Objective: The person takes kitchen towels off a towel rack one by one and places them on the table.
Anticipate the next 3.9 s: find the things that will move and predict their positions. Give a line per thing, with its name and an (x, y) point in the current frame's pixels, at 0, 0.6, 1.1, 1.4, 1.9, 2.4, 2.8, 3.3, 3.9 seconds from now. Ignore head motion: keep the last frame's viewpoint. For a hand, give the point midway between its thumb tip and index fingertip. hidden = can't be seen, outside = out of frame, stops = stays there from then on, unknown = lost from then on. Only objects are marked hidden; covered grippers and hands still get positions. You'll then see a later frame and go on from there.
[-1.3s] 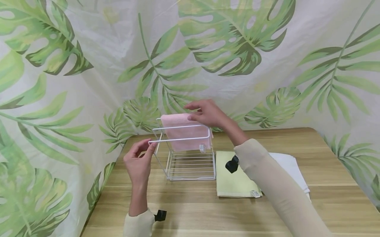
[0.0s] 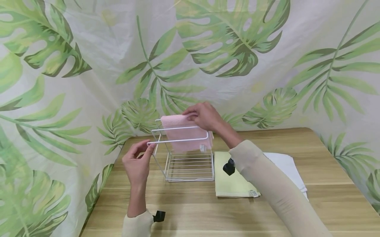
pink kitchen towel: (186, 133) (184, 122) (181, 114) (180, 106) (184, 97) (201, 93) (221, 93) (251, 100) (288, 125)
right hand: (178, 116) (178, 104) (176, 93) (176, 84) (182, 72) (199, 68) (219, 69) (250, 75) (285, 101)

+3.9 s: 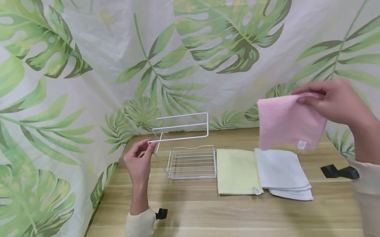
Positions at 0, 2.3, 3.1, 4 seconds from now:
pink kitchen towel: (291, 122) (338, 188) (328, 178) hidden
right hand: (287, 97) (331, 163) (315, 150) unknown

